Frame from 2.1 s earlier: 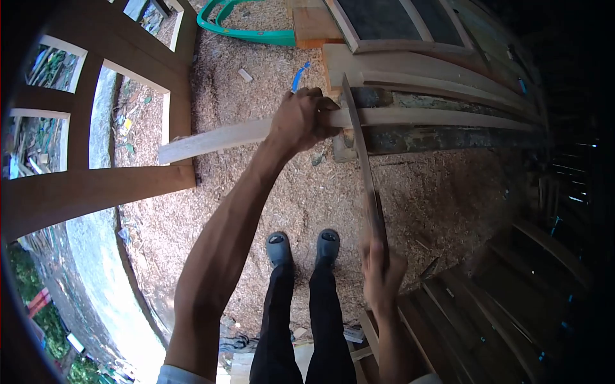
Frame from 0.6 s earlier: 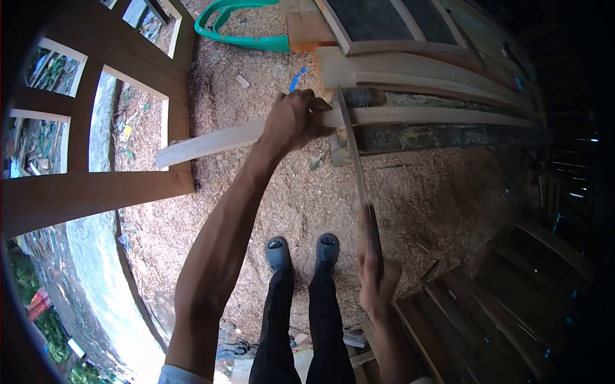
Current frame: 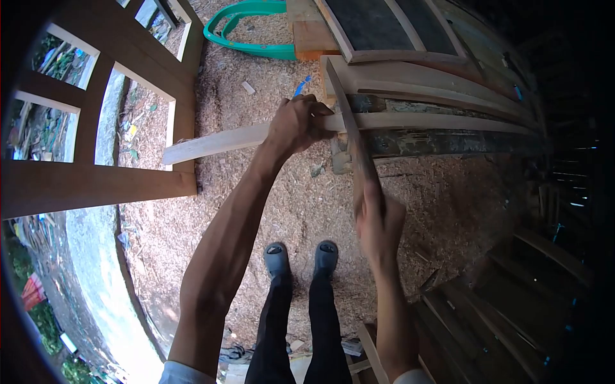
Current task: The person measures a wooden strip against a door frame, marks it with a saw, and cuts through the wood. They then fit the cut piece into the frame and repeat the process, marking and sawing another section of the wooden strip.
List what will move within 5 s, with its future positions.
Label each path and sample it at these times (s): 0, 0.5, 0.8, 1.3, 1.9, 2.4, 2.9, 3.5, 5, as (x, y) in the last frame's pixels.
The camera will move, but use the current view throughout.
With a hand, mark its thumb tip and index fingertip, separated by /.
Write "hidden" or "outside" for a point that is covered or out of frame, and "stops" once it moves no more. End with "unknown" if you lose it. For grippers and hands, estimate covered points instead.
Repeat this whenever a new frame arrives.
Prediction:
hand saw: (357, 144) (351, 134) (350, 136) (355, 157) (354, 167) (362, 195) (356, 158) (408, 135) (524, 104)
short wooden strip: (250, 136) (249, 138) (250, 139) (254, 141) (255, 141) (254, 136) (253, 137) (275, 162) (408, 154)
left hand: (330, 136)/(328, 114) (329, 138)/(326, 117) (330, 136)/(326, 114) (328, 133)/(325, 111) (329, 135)/(329, 115) (326, 142)/(322, 116) (323, 138)/(322, 116) (319, 164)/(314, 136) (362, 132)/(338, 132)
right hand: (368, 185)/(364, 218) (360, 171)/(357, 204) (360, 165)/(357, 199) (366, 205)/(362, 234) (361, 217)/(358, 243) (370, 250)/(360, 274) (363, 206)/(358, 236) (382, 211)/(378, 217) (522, 154)/(519, 155)

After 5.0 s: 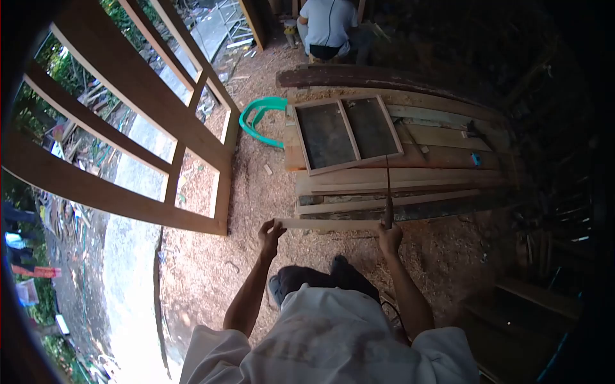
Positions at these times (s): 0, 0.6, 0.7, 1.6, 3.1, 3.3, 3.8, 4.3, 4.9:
hand saw: (389, 194) (393, 185) (393, 186) (398, 199) (382, 182) (381, 172) (388, 158) stops
long wooden strip: (399, 201) (399, 201) (399, 201) (399, 201) (385, 212) (397, 211) (389, 213) (390, 215) (393, 217)
short wooden strip: (329, 225) (341, 215) (340, 215) (337, 224) (347, 183) stops
left hand: (278, 220)/(278, 218) (295, 209)/(292, 209) (297, 209)/(293, 209) (298, 209)/(295, 208) (339, 212)/(341, 204) (340, 211)/(343, 202) (342, 211)/(343, 202) (336, 209)/(339, 204) (336, 210)/(338, 202)
right hand: (379, 223)/(383, 223) (382, 205)/(384, 206) (381, 207)/(383, 206) (382, 222)/(385, 218) (389, 206)/(392, 198) (391, 198)/(393, 191) (389, 182)/(393, 177) (387, 205)/(387, 196) (389, 209)/(388, 201)

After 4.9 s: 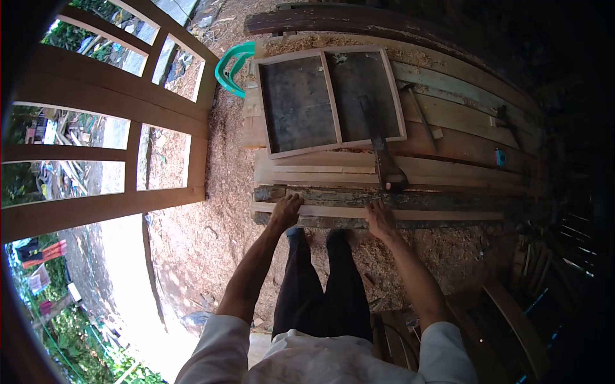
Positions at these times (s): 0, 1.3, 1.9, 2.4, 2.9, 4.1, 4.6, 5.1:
long wooden strip: (380, 213) (375, 220) (368, 216) (356, 215) (341, 216) (282, 207) (286, 209) (287, 213)
left hand: (299, 212)/(302, 201) (292, 214)/(295, 206) (292, 214)/(296, 205) (279, 216)/(282, 203) (289, 217)/(290, 204) (243, 211)/(242, 199) (244, 209)/(243, 202) (270, 195)/(267, 180)
right hand: (368, 218)/(370, 206) (367, 224)/(371, 212) (371, 220)/(372, 208) (357, 220)/(356, 210) (341, 221)/(342, 209) (299, 213)/(294, 202) (308, 214)/(309, 207) (303, 194)/(308, 185)

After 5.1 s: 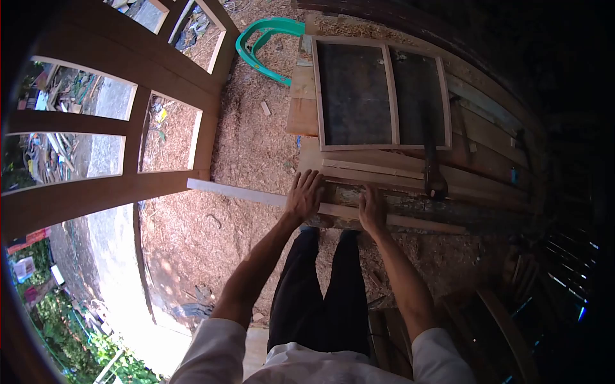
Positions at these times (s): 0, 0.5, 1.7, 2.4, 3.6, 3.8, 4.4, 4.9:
short wooden strip: (373, 169) (373, 169) (344, 184) (240, 199) (242, 197) (243, 197) (345, 178) (376, 177)
left hand: (324, 194)/(321, 176) (326, 177)/(315, 159) (297, 184)/(290, 181) (187, 196)/(186, 190) (187, 185)/(186, 180) (190, 185)/(190, 179) (290, 164)/(285, 157) (363, 162)/(361, 150)
right hand: (360, 195)/(364, 185) (356, 185)/(366, 180) (395, 188)/(396, 175) (292, 206)/(297, 207) (291, 207)/(296, 202) (291, 209)/(296, 204) (391, 198)/(399, 190) (442, 187)/(447, 182)

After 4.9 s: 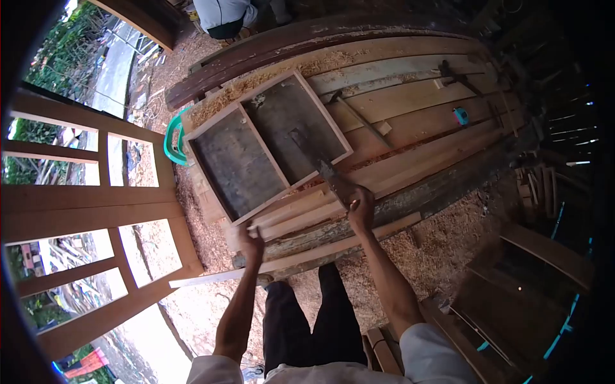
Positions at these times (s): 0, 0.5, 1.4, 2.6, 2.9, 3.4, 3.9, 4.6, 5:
hand saw: (326, 171) (327, 171) (229, 329) (224, 313) (217, 304) (239, 292) (246, 288) (240, 289) (243, 302)
long wooden strip: (307, 256) (307, 256) (307, 256) (307, 256) (307, 256) (271, 258) (261, 251) (261, 246) (262, 246)
left hand: (257, 225)/(249, 217) (344, 209)/(342, 210) (238, 350)/(240, 343) (227, 332)/(231, 325) (212, 298)/(213, 294) (229, 275)/(227, 274) stops
right hand: (354, 198)/(359, 189) (367, 201)/(368, 198) (250, 367)/(239, 357) (234, 339)/(242, 336) (231, 326)/(239, 332) (251, 319)/(251, 324) (253, 316)/(254, 316) (243, 315)/(247, 320) (247, 326)/(252, 330)

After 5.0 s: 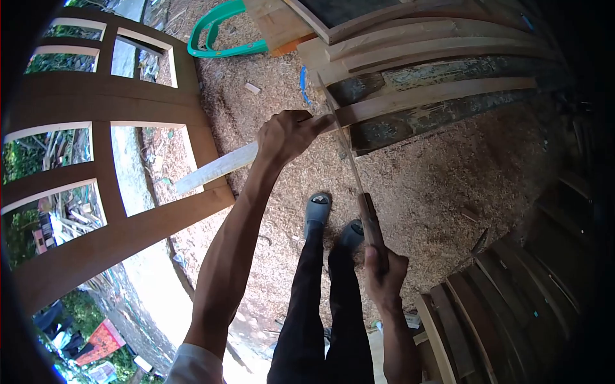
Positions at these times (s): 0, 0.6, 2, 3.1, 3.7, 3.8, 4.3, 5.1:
hand saw: (357, 180) (358, 177) (356, 166) (341, 142) (360, 184) (362, 192) (363, 191) (410, 178)
long wooden strip: (354, 113) (350, 114) (351, 116) (350, 113) (347, 117) (347, 117) (351, 115) (367, 110)
left hand: (329, 120)/(309, 133) (330, 120)/(311, 131) (328, 120)/(312, 126) (325, 138)/(318, 115) (326, 139)/(319, 115) (324, 139)/(317, 115) (331, 134)/(320, 115) (350, 142)/(350, 120)
right hand: (367, 246)/(368, 262) (367, 242)/(368, 257) (365, 230)/(364, 238) (355, 195)/(358, 220) (372, 259)/(369, 274) (368, 264)/(366, 274) (372, 261)/(372, 280) (409, 251)/(399, 265)

